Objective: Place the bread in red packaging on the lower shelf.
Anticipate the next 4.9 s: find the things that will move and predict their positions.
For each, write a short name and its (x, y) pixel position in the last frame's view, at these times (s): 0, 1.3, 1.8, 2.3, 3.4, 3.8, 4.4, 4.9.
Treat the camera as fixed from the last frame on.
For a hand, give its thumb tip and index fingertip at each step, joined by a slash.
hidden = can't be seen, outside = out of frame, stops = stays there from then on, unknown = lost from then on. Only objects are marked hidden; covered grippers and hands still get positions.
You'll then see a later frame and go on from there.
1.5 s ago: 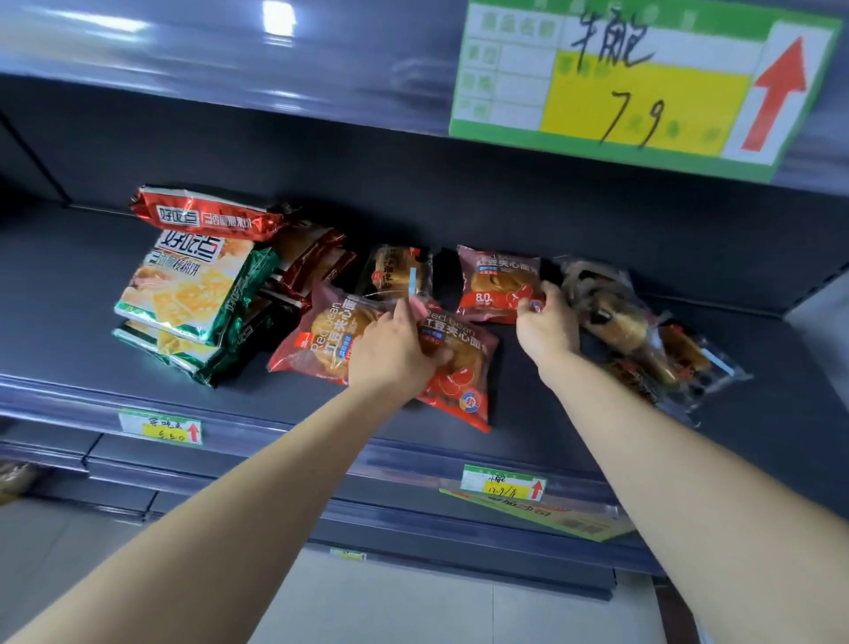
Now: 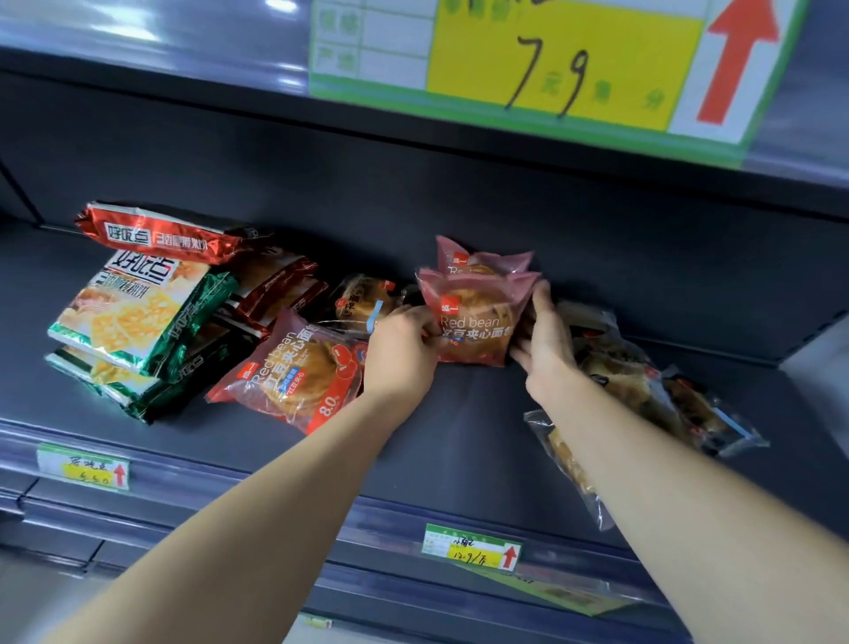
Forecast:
red bean bread in red wrapper: (474, 316) (481, 322) (497, 298) stops
red bean bread in red wrapper: (297, 373) (322, 394) (412, 421) (450, 386) (449, 396) (448, 407) (465, 376) (474, 372)
toast bread in clear wrapper: (365, 304) (365, 304) (365, 304) (365, 304) (369, 304) (380, 318) (378, 266) (432, 261)
left hand: (438, 343)/(434, 340) (368, 355)/(287, 335) (356, 385)/(354, 380) (448, 305)/(459, 298) (359, 335)/(336, 301) (379, 339)/(366, 342) (388, 296)/(378, 312) (437, 291)/(426, 312)
right hand: (536, 273)/(519, 304) (506, 306)/(530, 298) (437, 362)/(453, 356) (445, 374)/(464, 338) (515, 354)/(520, 328) (468, 363)/(508, 362) (523, 350)/(522, 345) (542, 368)/(536, 356)

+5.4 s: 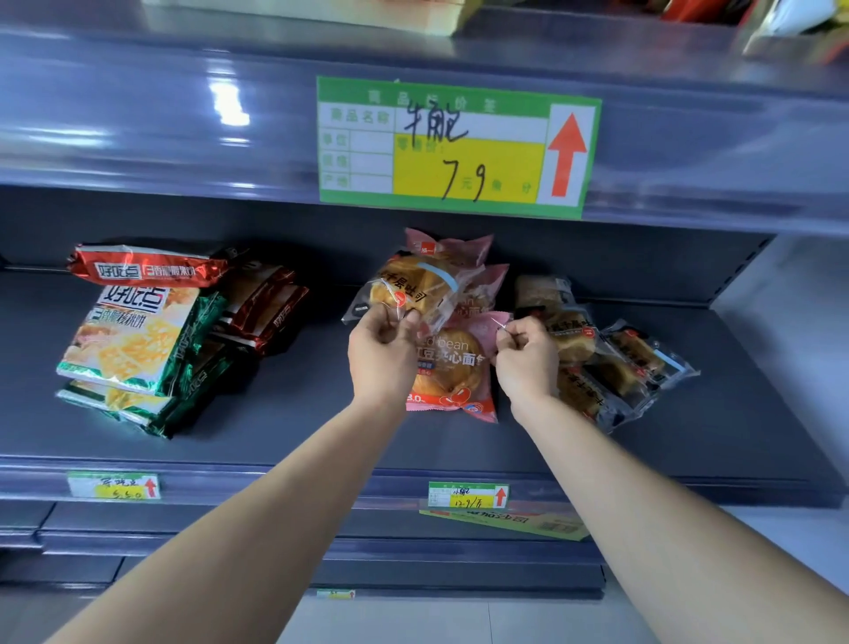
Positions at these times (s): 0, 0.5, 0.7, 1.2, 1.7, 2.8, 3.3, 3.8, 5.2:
red bean bread in red wrapper: (451, 364) (453, 355) (455, 353) (450, 348) (486, 354) stops
toast bread in clear wrapper: (413, 288) (412, 287) (417, 285) (405, 278) (472, 265) (530, 288) (522, 276) (511, 287) (546, 266)
toast bread in clear wrapper: (543, 292) (543, 292) (543, 292) (543, 292) (543, 292) (546, 299) (556, 286) (551, 278) (555, 261)
toast bread in clear wrapper: (568, 333) (568, 333) (568, 333) (568, 333) (568, 333) (568, 333) (568, 333) (568, 333) (555, 305)
left hand: (409, 312)/(400, 335) (408, 319)/(403, 339) (416, 318)/(412, 333) (408, 309)/(404, 328) (471, 302)/(462, 315) (506, 275)/(482, 270) (489, 259)/(466, 265) (474, 269)/(452, 282) (513, 251)/(478, 234)
right hand: (506, 341)/(499, 334) (487, 343)/(491, 337) (440, 391)/(486, 349) (463, 379)/(492, 358) (515, 259)/(496, 286) (560, 310)/(563, 312) (579, 278)/(579, 277) (564, 289)/(580, 266) (547, 297)/(564, 283)

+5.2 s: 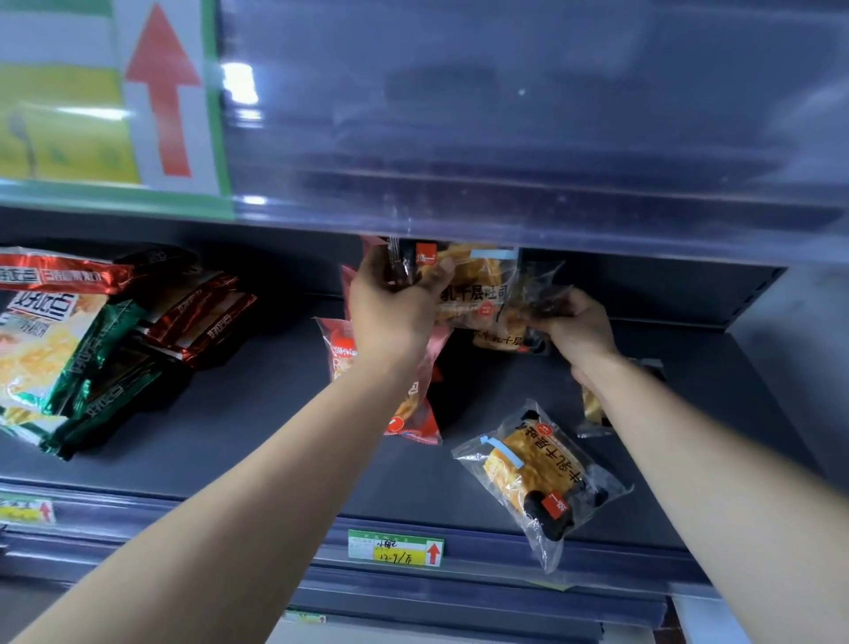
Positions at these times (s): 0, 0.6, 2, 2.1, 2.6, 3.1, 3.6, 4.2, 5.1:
red bean bread in red wrapper: (398, 392) (398, 392) (404, 369) (408, 368) (409, 371) (387, 370) stops
toast bread in clear wrapper: (460, 283) (505, 300) (499, 352) (498, 352) (496, 359) (493, 344) stops
toast bread in clear wrapper: (511, 327) (505, 296) stops
toast bread in clear wrapper: (539, 474) (539, 474) (539, 474) (539, 474) (539, 474) (544, 485) (524, 394) (535, 386) (509, 387)
toast bread in clear wrapper: (604, 398) (604, 398) (604, 398) (604, 398) (604, 398) (604, 398) (604, 398) (604, 398) (628, 402)
left hand: (451, 261)/(416, 241) (493, 277)/(459, 252) (409, 394)/(398, 334) (395, 394)/(397, 341) (416, 419)/(429, 328) (525, 502)/(511, 434) (540, 446)/(505, 364) (491, 421)/(529, 351) (529, 443)/(520, 390)
right hand: (517, 314)/(537, 299) (600, 252)/(580, 275) (516, 342)/(536, 325) (516, 345)/(535, 330) (530, 358)/(557, 352) (519, 434)/(541, 415) (566, 411)/(584, 403) (556, 434)/(552, 402) (603, 384)/(661, 378)

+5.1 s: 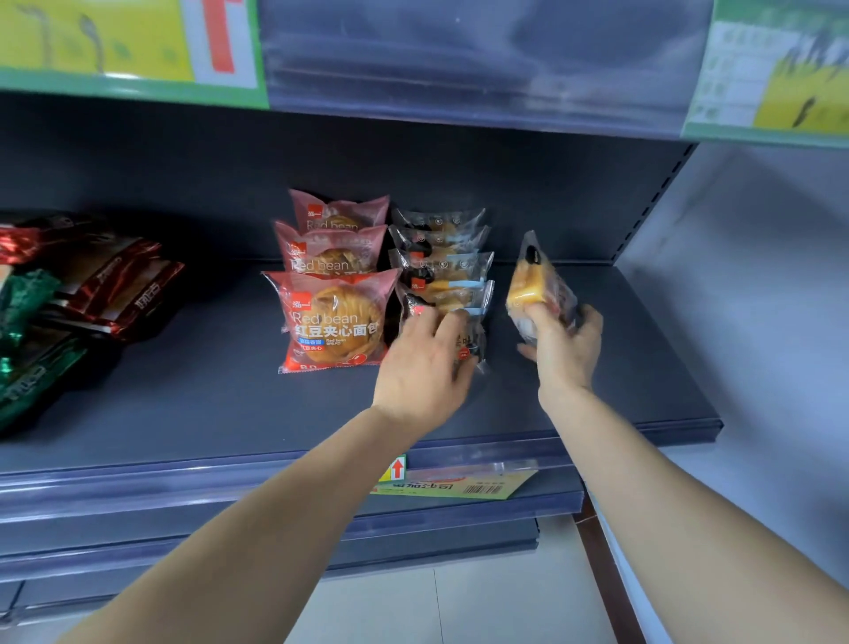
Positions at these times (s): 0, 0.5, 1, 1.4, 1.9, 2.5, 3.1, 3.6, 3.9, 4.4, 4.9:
toast bread in clear wrapper: (448, 316) (444, 295) stops
toast bread in clear wrapper: (540, 292) (461, 352) (449, 345) (447, 351) (458, 352) (454, 354) (448, 358) (449, 358) (450, 349) (445, 354) (454, 359)
left hand: (468, 362)/(457, 319) (474, 381)/(445, 324) (436, 388)/(413, 358) (413, 387)/(407, 351) (421, 370)/(428, 317) (441, 335)/(447, 293) (403, 365)/(398, 309) (396, 387)/(375, 304) (399, 384)/(369, 302) (347, 391)/(321, 321) (37, 390)/(53, 365)
right hand: (523, 305)/(567, 300) (479, 328)/(487, 329) (458, 367)/(480, 325) (468, 350)/(486, 306) (495, 310)/(491, 304) (460, 347)/(455, 329) (480, 344)/(476, 337) (459, 380)/(477, 337) (454, 375)/(476, 345) (450, 346)/(485, 303) (171, 351)/(189, 328)

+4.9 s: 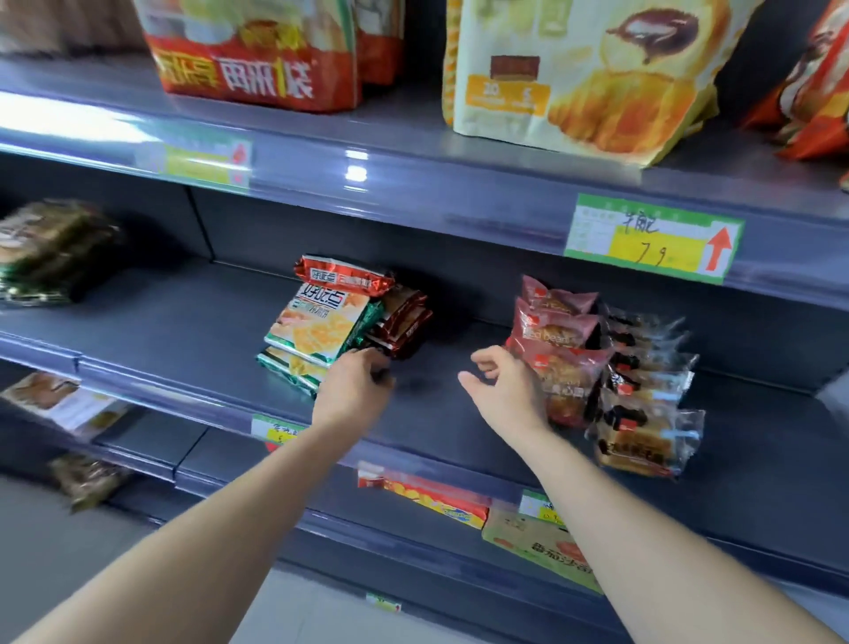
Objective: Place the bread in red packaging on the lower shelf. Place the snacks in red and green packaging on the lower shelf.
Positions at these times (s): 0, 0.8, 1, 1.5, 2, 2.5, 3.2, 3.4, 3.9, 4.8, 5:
red cracker pack: (344, 276) (344, 276) (344, 276) (344, 276) (338, 266) (360, 276) (406, 260) (395, 266) (389, 286) (374, 252) (374, 252)
red cracker pack: (402, 319) (356, 302) (342, 297) (299, 281) (235, 264) (235, 264) (275, 280) (280, 289) (278, 306) (288, 301) (282, 299)
red cracker pack: (409, 333) (409, 333) (409, 333) (409, 333) (409, 333) (409, 333) (409, 333) (409, 333) (409, 333) (409, 333) (406, 375)
green cracker pack: (320, 323) (320, 327) (304, 325) (283, 303) (226, 296) (215, 298) stops
left hand: (385, 376)/(389, 363) (313, 332)/(292, 309) (295, 326)/(262, 290) (314, 363)/(318, 289) (276, 335)/(268, 280) (333, 288)/(325, 280) (346, 304)/(307, 289) (346, 337)/(325, 325) (329, 364)/(326, 341) (328, 350)/(309, 329) (328, 348)/(308, 324)
right hand: (461, 373)/(469, 360) (320, 298)/(364, 305) (350, 295)/(360, 307) (378, 314)/(374, 310) (338, 272)/(375, 286) (369, 322)/(387, 310) (437, 275)/(434, 283) (438, 284)/(435, 282) (417, 309)/(422, 310) (403, 324)/(420, 334) (400, 344)/(395, 341)

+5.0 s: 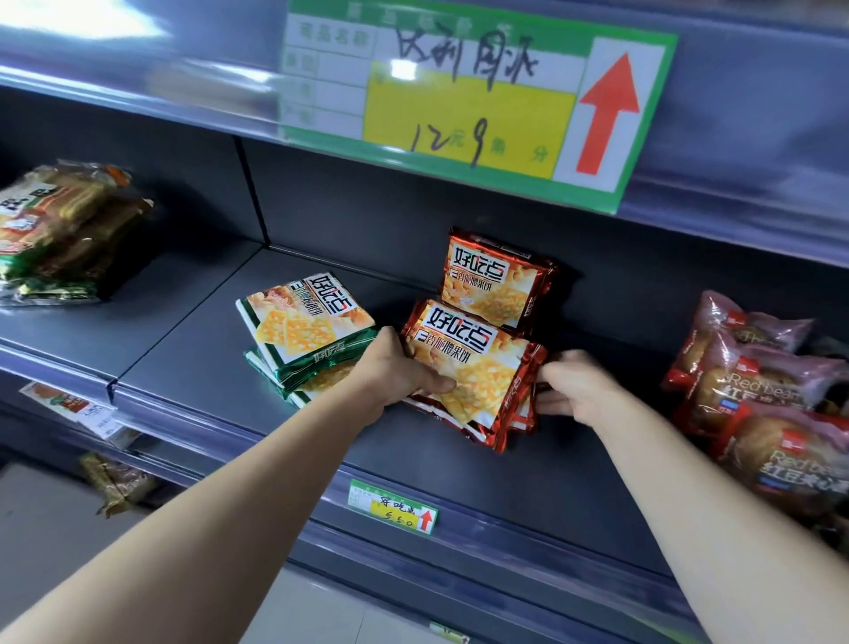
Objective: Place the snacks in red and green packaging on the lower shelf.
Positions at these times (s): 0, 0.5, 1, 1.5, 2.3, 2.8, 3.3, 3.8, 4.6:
red cracker pack: (471, 368) (465, 360) (497, 352) (480, 322) (465, 291) stops
red cracker pack: (523, 409) (494, 291) (494, 270) stops
green cracker pack: (305, 323) (305, 323) (305, 323) (305, 323) (365, 324) (477, 351) (470, 347) (471, 314) (471, 314)
green cracker pack: (308, 382) (308, 382) (308, 382) (308, 382) (308, 382) (308, 382) (312, 374) (318, 385) (452, 374)
left hand: (454, 391)/(417, 350) (436, 375)/(416, 344) (430, 331)/(440, 333) (396, 308)/(417, 288) (325, 318)/(315, 312) (429, 356)/(441, 339) (301, 340)/(291, 343) (365, 333)/(345, 339) (430, 395)/(429, 320)
right hand: (532, 376)/(524, 371) (525, 307)/(539, 310) (591, 286)/(548, 313) (517, 335)/(529, 337) (404, 333)/(411, 337) (517, 364)/(528, 364) (506, 358)/(520, 357) (479, 331)/(480, 361) (487, 397)/(515, 343)

